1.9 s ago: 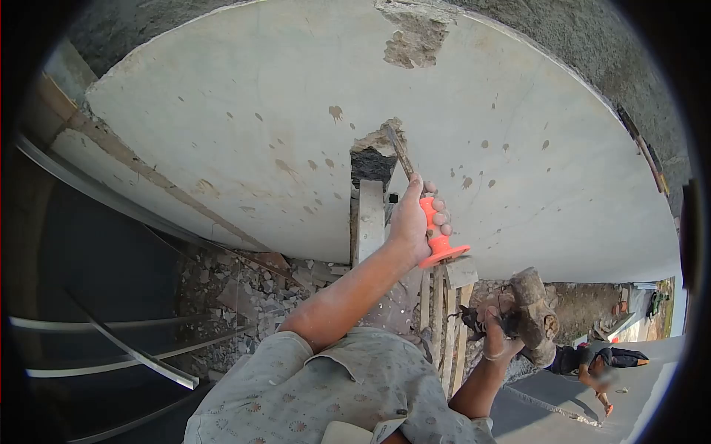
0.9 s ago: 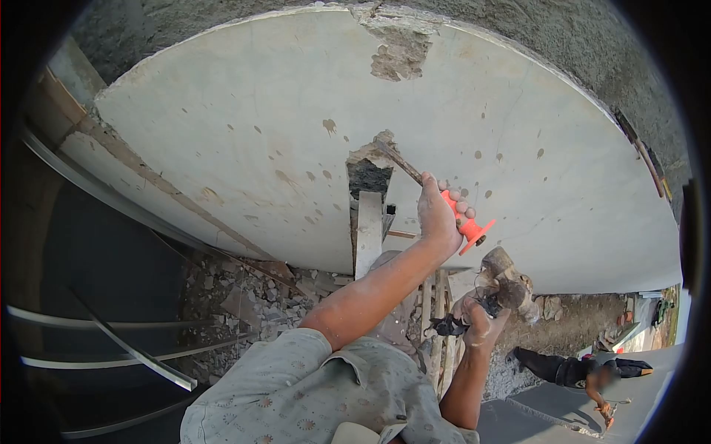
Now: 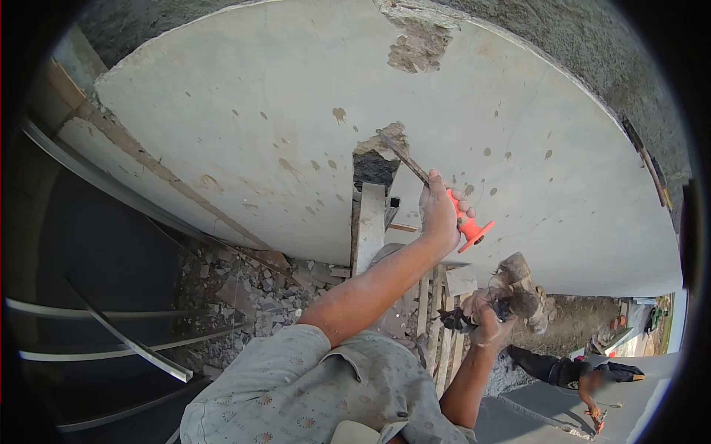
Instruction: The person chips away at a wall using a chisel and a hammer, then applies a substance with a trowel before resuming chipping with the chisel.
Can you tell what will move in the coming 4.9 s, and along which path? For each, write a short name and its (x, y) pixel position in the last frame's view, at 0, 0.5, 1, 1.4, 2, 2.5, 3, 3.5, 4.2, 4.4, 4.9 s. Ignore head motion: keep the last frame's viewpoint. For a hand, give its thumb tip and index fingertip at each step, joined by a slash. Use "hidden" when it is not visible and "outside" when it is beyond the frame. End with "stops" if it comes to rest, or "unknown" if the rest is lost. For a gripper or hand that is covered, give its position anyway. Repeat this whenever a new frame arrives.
steel chisel with orange hand guard: (447, 195) (437, 201) (423, 206) (419, 201) (422, 197) (428, 192) (425, 194) (421, 197) (415, 189) (425, 183) (429, 178)
club hammer with black-wrapped handle: (505, 304) (486, 308) (495, 315) (504, 362) (473, 302) (496, 306) (511, 328) (487, 324) (535, 374) (477, 288) (495, 286)
left hand: (433, 171)/(447, 186) (427, 181)/(437, 194) (414, 184)/(429, 200) (406, 172)/(422, 189) (410, 165)/(425, 180) (415, 170)/(429, 183) (412, 170)/(427, 183) (411, 175)/(423, 186) (403, 166)/(417, 178) (413, 161)/(427, 173) (417, 159)/(432, 169)
right hand: (484, 302)/(492, 291) (463, 312)/(475, 294) (472, 318)/(482, 308) (486, 343)/(486, 338) (452, 307)/(460, 299) (465, 308)/(475, 296) (478, 318)/(487, 310) (459, 328)/(468, 316) (512, 363)/(513, 360) (448, 301)/(459, 289) (471, 292)/(487, 268)

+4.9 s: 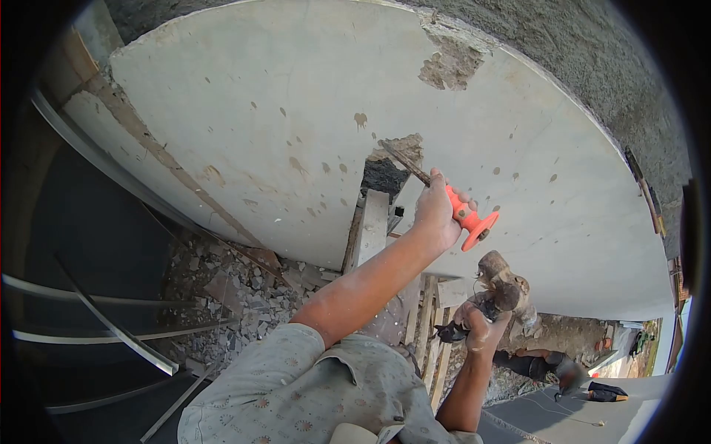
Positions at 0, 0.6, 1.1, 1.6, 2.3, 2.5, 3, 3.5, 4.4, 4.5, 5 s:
steel chisel with orange hand guard: (444, 191) (435, 194) (436, 223) (440, 221) (445, 215) (453, 210) (463, 210) (471, 204) (454, 214) (456, 212) (467, 209)
club hammer with black-wrapped handle: (498, 299) (533, 340) (500, 334) (520, 412) (493, 359) (488, 399) (488, 324) (505, 324) (533, 396) (527, 417) (512, 377)
left hand: (435, 172)/(448, 183) (424, 173)/(437, 186) (430, 198)/(442, 211) (440, 195)/(450, 209) (447, 195)/(456, 205) (455, 191)/(464, 201) (462, 190)/(471, 198) (469, 181)/(478, 189) (454, 193)/(462, 203) (455, 194)/(463, 204) (463, 191)/(471, 201)
right hand: (476, 303)/(491, 281) (501, 322)/(515, 310) (473, 336)/(485, 326) (492, 397)/(500, 396) (461, 342)/(466, 345) (459, 356)/(466, 359) (469, 329)/(476, 326) (478, 327)/(493, 313) (504, 377)/(518, 376) (507, 398)/(513, 399) (477, 332)/(483, 336)

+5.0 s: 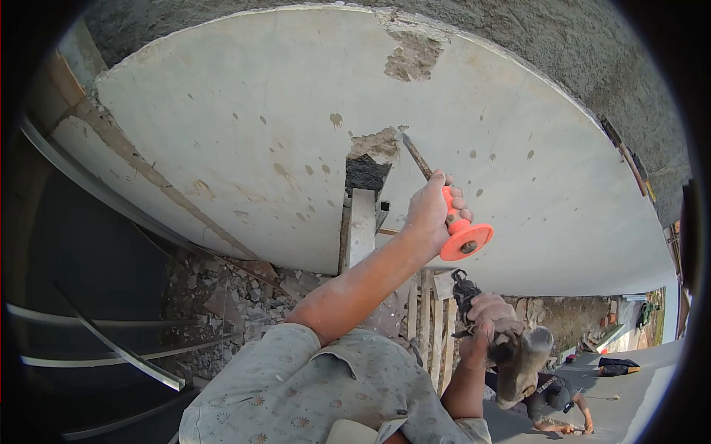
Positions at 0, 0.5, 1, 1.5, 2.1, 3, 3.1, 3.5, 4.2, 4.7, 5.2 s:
steel chisel with orange hand guard: (443, 191) (442, 190) (434, 197) (382, 196) (387, 184) (397, 172) (401, 169) (404, 166) (409, 165) (408, 165) (399, 194)
club hammer with black-wrapped handle: (510, 350) (482, 296) (481, 297) (506, 335) (493, 380) (534, 380) (484, 282) (511, 291) (567, 308) (579, 329) (519, 296)
left hand: (438, 175)/(447, 183) (439, 176)/(448, 185) (430, 175)/(439, 185) (377, 172)/(392, 184) (380, 162)/(396, 171) (385, 154)/(400, 159) (388, 151)/(404, 157) (390, 147)/(406, 153) (391, 148)/(409, 153) (390, 149)/(409, 152) (382, 171)/(401, 181)
right hand: (468, 308)/(474, 311) (455, 303)/(465, 296) (457, 307)/(460, 298) (467, 325)/(475, 326) (444, 346)/(457, 350) (460, 331)/(467, 318) (449, 285)/(458, 277) (462, 276)/(469, 273) (524, 299)/(536, 290) (543, 306)/(544, 300) (486, 295)/(498, 279)

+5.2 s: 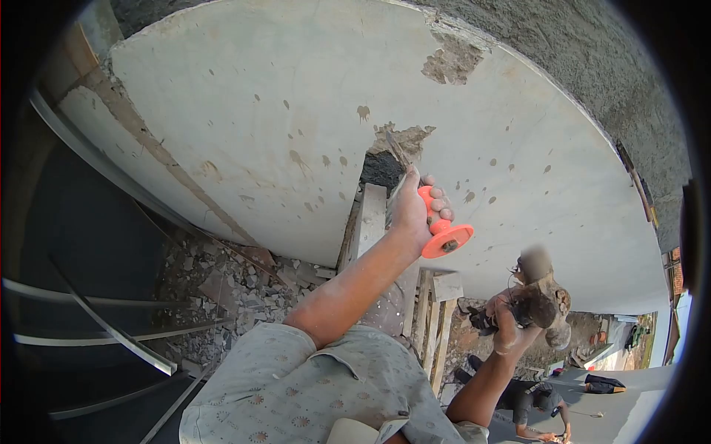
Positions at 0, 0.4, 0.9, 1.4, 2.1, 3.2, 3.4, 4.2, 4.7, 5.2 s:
steel chisel with orange hand guard: (424, 194) (426, 187) (439, 175) (441, 178) (425, 187) (432, 175) (435, 176) (447, 203) (456, 189) (471, 179)
club hammer with black-wrapped handle: (532, 305) (561, 328) (497, 270) (509, 270) (531, 297) (541, 293) (501, 256) (548, 356) (505, 315) (558, 334)
left hand: (409, 169)/(427, 182) (412, 163)/(429, 176) (420, 156)/(440, 168) (421, 154)/(441, 167) (409, 164)/(427, 177) (411, 157)/(433, 167) (412, 158)/(433, 167) (444, 172)/(458, 195) (454, 161)/(468, 176) (464, 154)/(477, 167)
right hand: (502, 302)/(514, 287) (529, 313)/(546, 301) (473, 278)/(480, 269) (485, 277)/(495, 266) (500, 293)/(510, 285) (508, 287)/(510, 285) (474, 265)/(483, 255) (513, 339)/(529, 338) (474, 317)/(484, 309) (524, 320)/(539, 313)

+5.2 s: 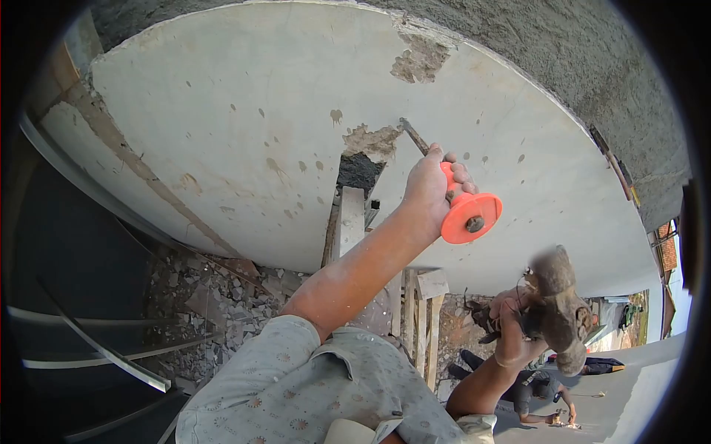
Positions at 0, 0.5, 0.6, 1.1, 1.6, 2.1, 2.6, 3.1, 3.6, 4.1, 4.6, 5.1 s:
steel chisel with orange hand guard: (443, 172) (439, 197) (439, 191) (444, 184) (433, 206) (431, 182) (454, 167) (467, 155) (431, 211) (394, 303) (394, 301) (359, 233)
club hammer with black-wrapped handle: (544, 313) (532, 311) (543, 325) (493, 296) (495, 299) (545, 340) (531, 300) (565, 314) (504, 295) (446, 291) (441, 282) (421, 310)
left hand: (435, 149)/(449, 161) (436, 171)/(447, 186) (436, 166)/(448, 181) (440, 160)/(451, 173) (428, 179)/(440, 194) (428, 153)/(446, 169) (444, 139)/(462, 151) (452, 133)/(470, 145) (423, 189)/(436, 203) (394, 280)/(410, 291) (397, 316)/(406, 291) (373, 223)/(371, 233)
right hand: (508, 303)/(522, 295) (495, 309)/(508, 297) (507, 316)/(529, 298) (473, 304)/(478, 300) (469, 303)/(483, 289) (508, 326)/(522, 321) (505, 294)/(516, 283) (527, 306)/(539, 293) (479, 296)/(485, 287) (421, 303)/(428, 295) (423, 293)/(430, 287) (397, 339)/(408, 315)

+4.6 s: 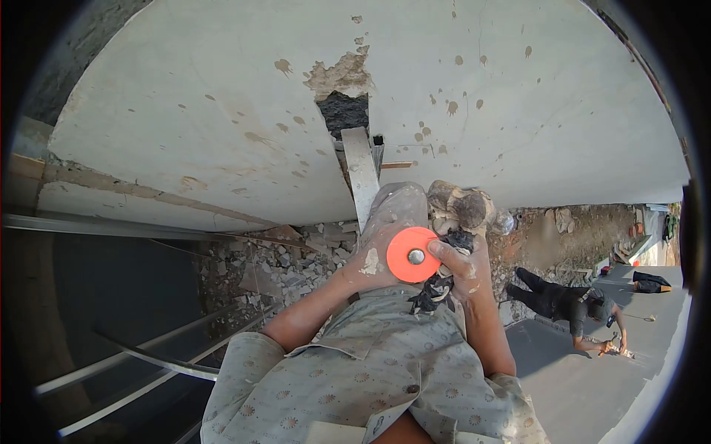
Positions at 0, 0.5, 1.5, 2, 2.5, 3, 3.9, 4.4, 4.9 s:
steel chisel with orange hand guard: (410, 253) (343, 188) (403, 75) (403, 72) (400, 45) (412, 47) (392, 91) (399, 78) (401, 82)
club hammer with black-wrapped handle: (458, 225) (440, 263) (623, 381) (531, 249) (595, 220) (621, 253) (594, 247) (612, 372) (596, 372)
left hand: (417, 271)/(422, 239) (356, 171)/(358, 183) (476, 113)/(473, 83) (480, 109)/(475, 84) (489, 58)/(467, 19) (497, 66)/(483, 29) (465, 125)/(462, 98) (472, 125)/(478, 96) (467, 123)/(479, 97)
right hand: (436, 244)/(446, 232) (413, 304)/(426, 269) (571, 389)/(592, 335) (478, 263)/(504, 243) (537, 237)/(559, 209) (565, 258)/(585, 242) (539, 240)/(564, 232) (557, 361)/(593, 340) (540, 337)/(555, 328)

